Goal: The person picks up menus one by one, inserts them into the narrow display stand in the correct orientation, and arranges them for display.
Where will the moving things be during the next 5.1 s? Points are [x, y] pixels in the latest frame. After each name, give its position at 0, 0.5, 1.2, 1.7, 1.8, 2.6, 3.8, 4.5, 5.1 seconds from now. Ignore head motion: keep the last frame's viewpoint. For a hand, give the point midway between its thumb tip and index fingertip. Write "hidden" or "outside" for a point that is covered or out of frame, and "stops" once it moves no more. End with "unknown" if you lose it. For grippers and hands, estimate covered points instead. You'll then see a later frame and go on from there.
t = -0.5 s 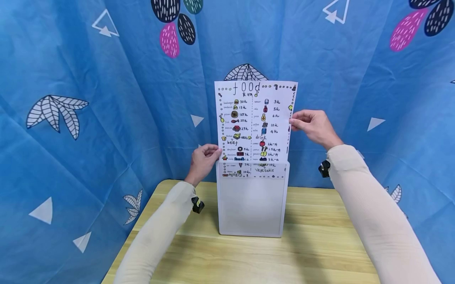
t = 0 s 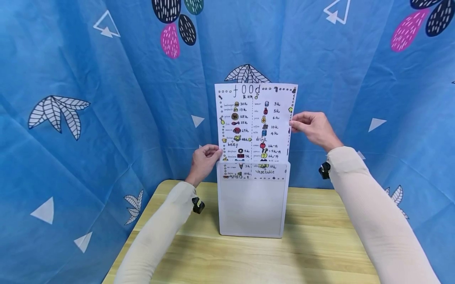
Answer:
hand-drawn paper food menu: [255, 135] [255, 136] [255, 138] [255, 138] [255, 138] [256, 138] [256, 144] [256, 147] [256, 149]
left hand: [219, 150] [219, 150] [219, 150] [217, 131] [216, 127] [215, 106] [216, 112] [216, 115] [217, 117]
right hand: [288, 123] [289, 124] [288, 125] [288, 119] [288, 117] [292, 105] [291, 112] [291, 115] [292, 117]

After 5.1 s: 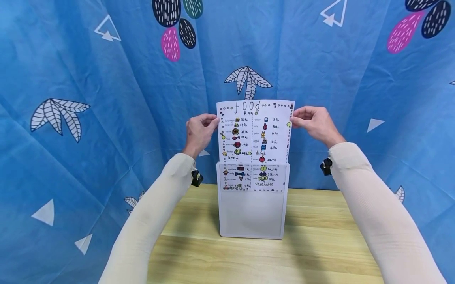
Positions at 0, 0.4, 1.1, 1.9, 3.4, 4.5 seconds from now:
hand-drawn paper food menu: [255, 149] [255, 151] [255, 151] [254, 154] [254, 158] [254, 161]
left hand: [216, 118] [216, 120] [216, 119] [214, 109] [214, 113] [215, 118]
right hand: [289, 118] [289, 120] [292, 106] [290, 108] [288, 112] [287, 116]

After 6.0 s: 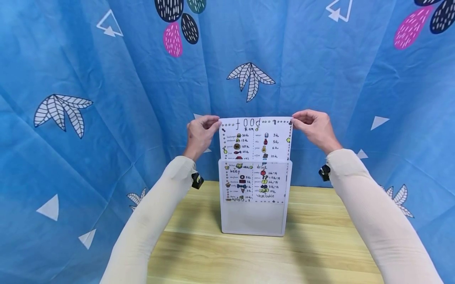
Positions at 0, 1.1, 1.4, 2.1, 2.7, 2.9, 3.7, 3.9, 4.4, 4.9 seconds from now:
hand-drawn paper food menu: [255, 163] [255, 166] [255, 168] [255, 170] [255, 172] [255, 174] [254, 176] [254, 177] [255, 179] [255, 181]
left hand: [217, 120] [218, 124] [218, 125] [218, 128] [217, 130] [218, 131] [218, 135] [218, 136] [219, 138] [219, 140]
right hand: [289, 119] [289, 123] [289, 125] [288, 127] [288, 131] [288, 132] [287, 136] [287, 136] [286, 139] [286, 142]

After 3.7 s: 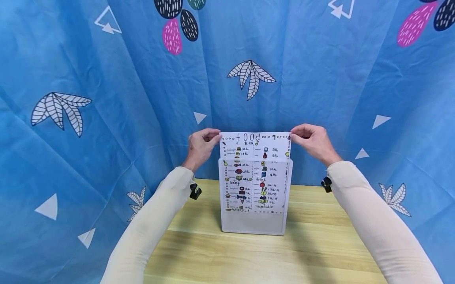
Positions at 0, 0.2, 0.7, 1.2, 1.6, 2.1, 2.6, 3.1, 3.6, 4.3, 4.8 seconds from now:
hand-drawn paper food menu: [255, 175] [255, 176] [255, 178] [255, 180] [255, 182] [255, 183] [254, 184] [254, 186] [254, 188] [255, 192] [254, 195]
left hand: [218, 134] [218, 134] [219, 137] [219, 139] [219, 141] [219, 143] [219, 142] [220, 145] [220, 148] [221, 153] [222, 157]
right hand: [288, 134] [287, 135] [287, 138] [287, 141] [287, 143] [286, 144] [286, 143] [285, 147] [285, 150] [285, 155] [284, 158]

